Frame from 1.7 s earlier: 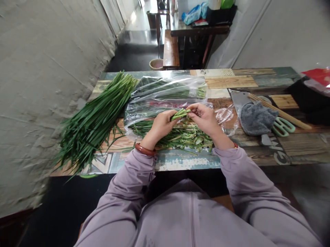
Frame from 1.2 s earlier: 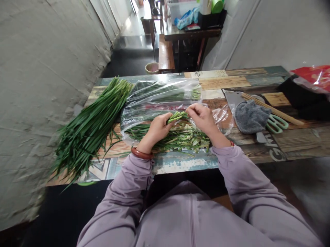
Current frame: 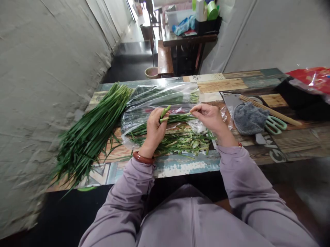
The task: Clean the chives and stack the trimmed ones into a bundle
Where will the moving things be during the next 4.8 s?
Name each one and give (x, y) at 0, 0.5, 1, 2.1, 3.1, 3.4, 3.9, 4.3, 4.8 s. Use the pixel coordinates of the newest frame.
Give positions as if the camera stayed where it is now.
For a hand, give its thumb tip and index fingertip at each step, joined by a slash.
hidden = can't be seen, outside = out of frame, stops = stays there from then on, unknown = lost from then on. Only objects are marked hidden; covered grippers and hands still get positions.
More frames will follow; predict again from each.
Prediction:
small bunch of chives: (163, 115) (173, 120) (171, 118) (174, 121) (174, 124) (178, 123) (175, 123) stops
left hand: (168, 114)/(171, 116) (177, 121)/(172, 128) (176, 118)/(173, 127) (178, 122)/(173, 128) (177, 125)/(176, 129) (175, 128)/(177, 126) (175, 126)/(176, 125) (176, 122)/(175, 125) (176, 123)/(174, 126)
right hand: (192, 113)/(190, 112) (185, 115)/(184, 114) (180, 119)/(180, 108) (198, 108)/(196, 104) (184, 116)/(183, 120) (196, 105)/(194, 110) (187, 115)/(185, 114) (185, 113)/(184, 115) (184, 116)/(184, 115)

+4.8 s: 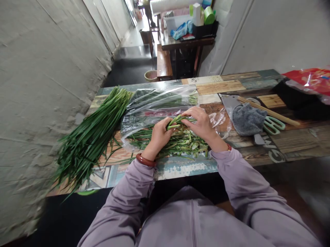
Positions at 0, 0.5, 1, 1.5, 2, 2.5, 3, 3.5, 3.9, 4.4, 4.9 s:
small bunch of chives: (173, 123) (173, 123) (172, 124) (173, 125) (166, 119) (167, 120) (168, 121) (169, 122) (172, 123) stops
right hand: (183, 119)/(183, 118) (196, 105)/(195, 109) (187, 115)/(185, 114) (188, 112)/(187, 117) (192, 115)/(190, 116) (195, 115)/(193, 118) (191, 118)/(191, 119) (185, 120)/(183, 118) (190, 114)/(186, 114) (185, 116)/(184, 119) (181, 121)/(183, 112)

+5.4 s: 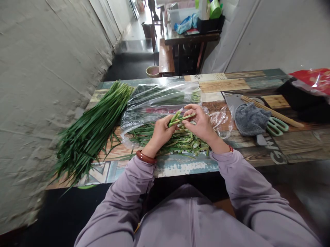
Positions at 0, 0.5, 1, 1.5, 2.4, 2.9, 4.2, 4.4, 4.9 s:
left hand: (178, 122)/(176, 128) (178, 123)/(176, 128) (176, 124)/(174, 128) (176, 123)/(176, 126) (174, 123)/(178, 118) (175, 126)/(180, 120) (173, 119)/(175, 118) (174, 120)/(177, 116) (175, 121)/(173, 127)
right hand: (184, 121)/(185, 109) (186, 121)/(185, 111) (201, 110)/(197, 108) (188, 118)/(186, 117) (196, 107)/(199, 112) (189, 116)/(188, 118) (193, 114)/(191, 114) (189, 115)/(187, 115) (197, 108)/(193, 109)

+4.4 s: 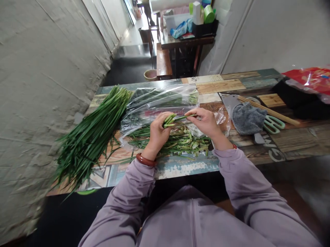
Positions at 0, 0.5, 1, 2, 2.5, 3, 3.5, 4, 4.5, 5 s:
small bunch of chives: (168, 122) (171, 123) (172, 124) (175, 124) (176, 126) (172, 124) (178, 129) (179, 129) (153, 75) (6, 58)
left hand: (173, 122)/(175, 118) (175, 123)/(173, 129) (175, 123)/(172, 129) (175, 125)/(177, 127) (172, 128)/(176, 126) (171, 125)/(176, 118) (174, 132)/(181, 123) (173, 131)/(180, 124) (171, 53)/(172, 61) (100, 47)/(94, 38)
right hand: (187, 117)/(186, 116) (195, 110)/(191, 111) (193, 109)/(193, 114) (189, 110)/(189, 113) (210, 99)/(204, 110) (192, 109)/(189, 111) (185, 114)/(182, 117) (187, 110)/(186, 116) (177, 126)/(174, 120) (177, 130)/(175, 129)

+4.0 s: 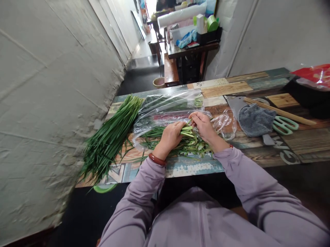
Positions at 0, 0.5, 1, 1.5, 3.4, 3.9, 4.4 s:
small bunch of chives: (185, 130) (160, 87) (64, 82) (121, 117) hidden hidden hidden
clear plastic bag of chives: (169, 110) (169, 110) (169, 110) (169, 110) (186, 117) (188, 120) (186, 127)
left hand: (180, 133)/(186, 126) (173, 70)/(174, 75) (121, 67)/(116, 61) (138, 112)/(125, 103) (164, 118)/(165, 108) (193, 126)/(189, 104) (183, 134)/(185, 112)
right hand: (192, 113)/(191, 118) (183, 128)/(181, 123) (184, 131)/(181, 131) (184, 131)/(182, 130) (201, 119)/(197, 113) (195, 118)/(194, 113) unknown

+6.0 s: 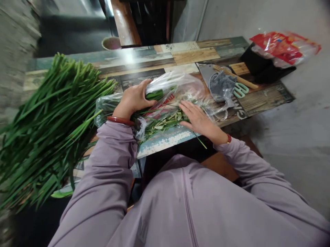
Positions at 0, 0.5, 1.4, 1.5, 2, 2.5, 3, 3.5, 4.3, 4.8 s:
clear plastic bag of chives: (154, 96) (139, 87) (143, 91) (142, 90) (142, 91) (142, 95) (141, 97) (143, 95) (146, 94) (142, 101)
pile of chive trimmings: (168, 121) (156, 111) (157, 115) stops
crumpled clear plastic wrap: (219, 104) (219, 104) (219, 86) (210, 86) (214, 88) (217, 85) stops
left hand: (156, 102)/(150, 81) (149, 92)/(138, 71) (151, 97)/(144, 79) (151, 97)/(143, 79) (151, 97)/(143, 80) (151, 93)/(146, 83) (144, 86)/(146, 85) (149, 87)/(146, 88) (144, 76)/(142, 84) (147, 89)/(149, 75)
right hand: (181, 123)/(177, 106) (163, 86)/(163, 79) (190, 78)/(185, 75) (210, 78)/(206, 71) (226, 88)/(225, 80) (176, 90)/(172, 90) (155, 88)/(151, 90) (169, 77)/(163, 70) (178, 62)/(173, 59) (163, 107)/(155, 91)

